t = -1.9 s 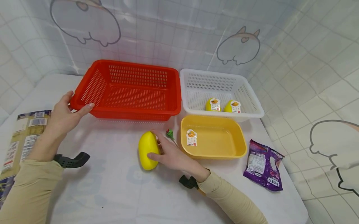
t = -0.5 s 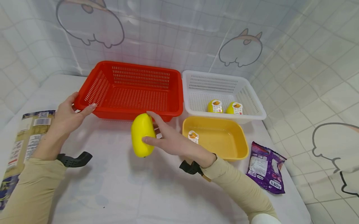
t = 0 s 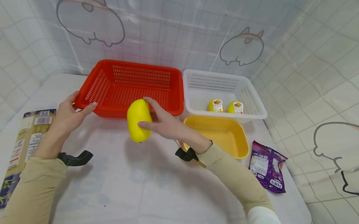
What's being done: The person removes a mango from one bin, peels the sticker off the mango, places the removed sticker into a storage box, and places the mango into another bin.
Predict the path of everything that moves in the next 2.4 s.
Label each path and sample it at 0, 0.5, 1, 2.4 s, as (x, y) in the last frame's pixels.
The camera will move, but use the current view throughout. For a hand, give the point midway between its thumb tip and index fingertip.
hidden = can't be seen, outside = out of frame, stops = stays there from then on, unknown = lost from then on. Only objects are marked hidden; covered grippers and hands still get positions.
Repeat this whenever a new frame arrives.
yellow mango: (139, 121) (132, 111) (127, 103) (121, 84)
right hand: (135, 111) (126, 100) (121, 92) (112, 75)

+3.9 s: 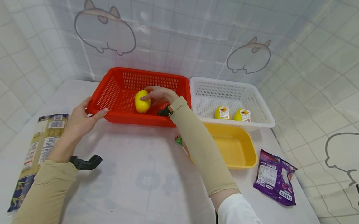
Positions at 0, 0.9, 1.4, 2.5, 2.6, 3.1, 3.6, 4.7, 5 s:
right hand: (136, 94) (136, 97) (138, 94) (143, 85) (144, 85) (154, 88) (169, 93) (204, 96) (209, 97)

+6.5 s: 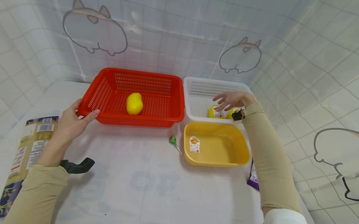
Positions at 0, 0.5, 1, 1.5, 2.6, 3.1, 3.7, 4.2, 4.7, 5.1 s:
yellow mango: (215, 113) (215, 113) (213, 112) (212, 112) (212, 112) (211, 110) (212, 107) (214, 104) stops
white fruit label sticker: (218, 112) (218, 112) (215, 109) (213, 110) (212, 108) (211, 106) (213, 102) (216, 99) stops
right hand: (210, 106) (211, 110) (207, 111) (206, 112) (206, 110) (205, 108) (207, 104) (209, 100) (211, 99) (213, 99)

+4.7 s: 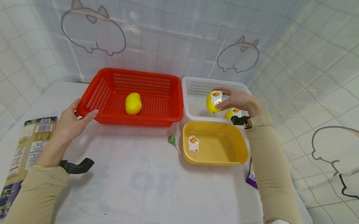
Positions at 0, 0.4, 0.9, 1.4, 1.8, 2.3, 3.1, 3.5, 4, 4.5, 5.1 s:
yellow mango: (214, 102) (214, 103) (213, 106) (209, 113) (202, 121) (193, 131) (178, 143) (167, 154) (162, 160) (161, 162) (159, 162)
white fruit label sticker: (217, 97) (217, 98) (216, 102) (213, 109) (206, 118) (197, 128) (181, 141) (168, 153) (161, 160) stops
right hand: (210, 98) (211, 98) (209, 103) (205, 109) (199, 117) (189, 129) (173, 141) (160, 154) (153, 161) (152, 164) (155, 160)

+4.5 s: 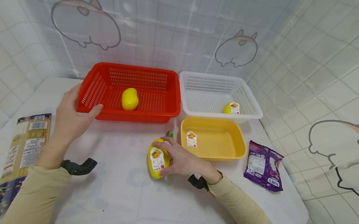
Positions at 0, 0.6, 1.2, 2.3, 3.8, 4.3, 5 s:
white fruit label sticker: (157, 159) (157, 158) (159, 157) (161, 156) (160, 156) (160, 157) (169, 150)
left hand: (83, 93) (133, 126) (150, 156) (154, 157) stops
right hand: (150, 161) (152, 157) (153, 156) (156, 149) (157, 150) (156, 150) (163, 143)

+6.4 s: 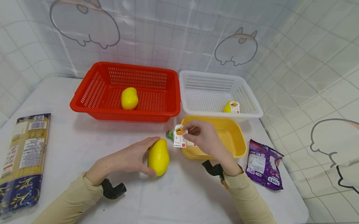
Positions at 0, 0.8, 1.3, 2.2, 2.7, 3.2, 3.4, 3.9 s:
white fruit label sticker: (180, 136) (188, 133) (194, 131) (203, 135) (205, 139) stops
right hand: (178, 135) (185, 133) (192, 131) (201, 136) (202, 139) (201, 141) stops

